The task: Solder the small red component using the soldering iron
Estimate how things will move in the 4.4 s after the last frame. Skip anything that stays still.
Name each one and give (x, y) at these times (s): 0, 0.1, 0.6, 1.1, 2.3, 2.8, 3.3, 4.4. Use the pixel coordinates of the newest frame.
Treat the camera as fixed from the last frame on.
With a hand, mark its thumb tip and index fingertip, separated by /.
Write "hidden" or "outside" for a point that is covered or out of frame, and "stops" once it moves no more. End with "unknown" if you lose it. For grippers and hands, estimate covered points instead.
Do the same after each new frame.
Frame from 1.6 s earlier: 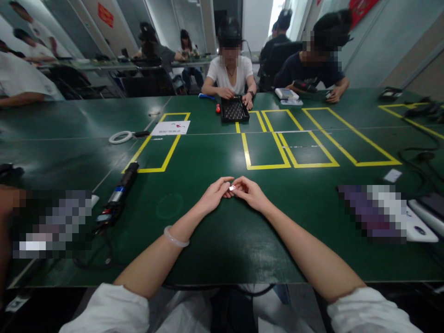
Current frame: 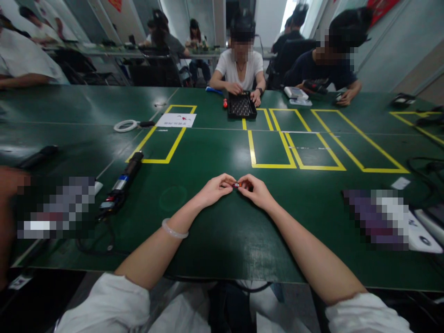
black and blue corded soldering tool: (123, 181) (123, 181) (123, 181) (152, 178) (235, 166) (235, 166) (234, 166) (125, 180)
small red component: (237, 185) (237, 186) (236, 186) (238, 185) (235, 185) (233, 185) (230, 185) (121, 203)
left hand: (234, 190)/(235, 183) (228, 187)/(230, 179) (131, 193)/(116, 179) (156, 199)/(151, 186) (235, 190)/(234, 170) (237, 187)/(235, 169) (234, 186)/(231, 168) (127, 203)/(122, 187)
right hand: (239, 189)/(238, 185) (239, 189)/(238, 185) (238, 189)/(238, 186) (238, 188)/(238, 185) (238, 187)/(236, 187) (239, 186)/(235, 185) (244, 182)/(241, 181) (244, 184)/(241, 184)

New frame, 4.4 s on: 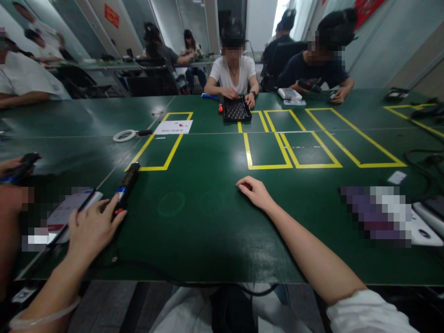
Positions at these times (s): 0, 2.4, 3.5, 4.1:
small red component: (119, 212) (127, 211) hidden (235, 187)
left hand: (126, 211)/(121, 196) (164, 313)/(171, 318) (228, 182)/(223, 178) (235, 186)/(234, 181)

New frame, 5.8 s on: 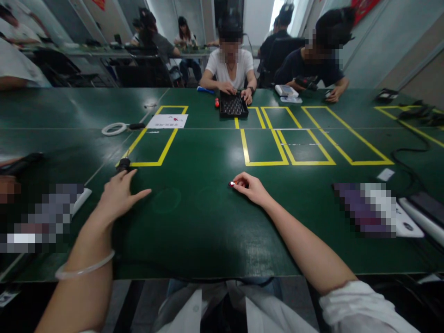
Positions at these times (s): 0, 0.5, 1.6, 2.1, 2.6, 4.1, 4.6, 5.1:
black and blue corded soldering tool: (121, 172) (127, 184) (229, 169) (229, 168) (229, 168) (137, 165) (132, 167) (133, 167)
small red component: (232, 184) (232, 184) (232, 186) (230, 187) (229, 187) (138, 180) (136, 181) (162, 165)
left hand: (149, 189)/(135, 172) (135, 200)/(128, 184) (231, 194)/(228, 168) (230, 193)/(228, 169) (233, 190)/(230, 168) (145, 176)/(141, 169) (143, 183)/(133, 180) (166, 168)/(164, 162)

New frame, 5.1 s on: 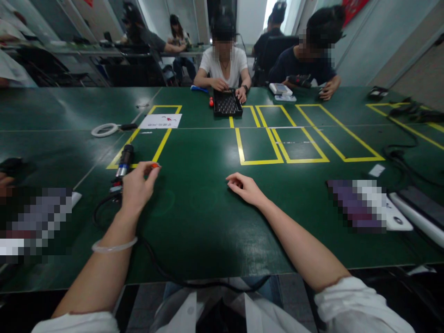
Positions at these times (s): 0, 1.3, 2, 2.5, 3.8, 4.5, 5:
black and blue corded soldering tool: (123, 168) (123, 168) (123, 168) (123, 168) (184, 161) (219, 167) (218, 167)
small red component: (154, 166) (224, 186) stops
left hand: (159, 169)/(156, 164) (220, 183)/(223, 187) (225, 189)/(224, 188) (202, 175)/(200, 169) (194, 182)/(187, 168) (224, 193)/(221, 170) (225, 189)/(221, 169)

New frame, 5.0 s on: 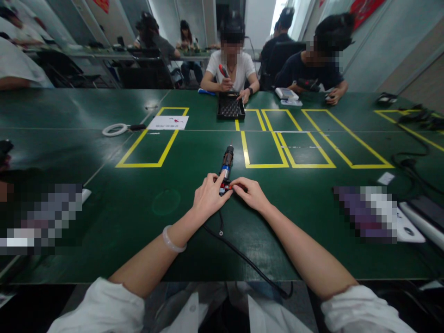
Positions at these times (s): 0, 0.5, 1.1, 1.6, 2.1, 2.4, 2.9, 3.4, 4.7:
black and blue corded soldering tool: (225, 169) (213, 165) (139, 162) stops
small red component: (228, 188) (210, 183) (136, 177) (135, 178) (155, 163) (219, 183) (227, 192) stops
left hand: (230, 191)/(226, 172) (215, 185)/(212, 168) (140, 176)/(133, 166) (140, 180)/(125, 172) (159, 165)/(155, 161) (219, 185)/(220, 178) (223, 188)/(227, 188) (229, 193)/(226, 193) (220, 185)/(222, 185)
right hand: (234, 187)/(230, 187) (235, 189)/(231, 186) (234, 190)/(231, 186) (234, 190)/(231, 186) (233, 189)/(230, 187) (233, 191)/(230, 188) (229, 195)/(230, 192) stops

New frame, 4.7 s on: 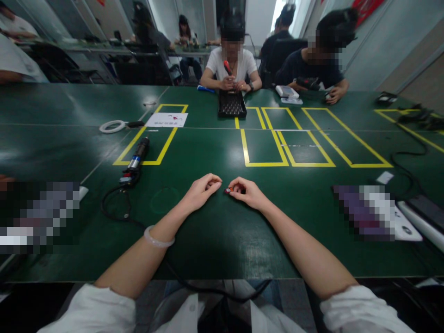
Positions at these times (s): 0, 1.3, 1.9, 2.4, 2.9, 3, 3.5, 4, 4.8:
black and blue corded soldering tool: (136, 160) (191, 160) (228, 169) (228, 169) (227, 168) (226, 168) (178, 158) (139, 160) (136, 160)
small red component: (228, 191) (227, 188) (231, 188) (229, 187) (227, 186) (225, 186) (175, 174) (136, 175) (126, 170)
left hand: (220, 184)/(221, 183) (198, 181)/(191, 164) (228, 194)/(226, 174) (229, 193)/(226, 172) (227, 189)/(225, 170) (225, 189)/(223, 170) (179, 175)/(173, 161) (143, 175)/(132, 164) (134, 171)/(127, 172)

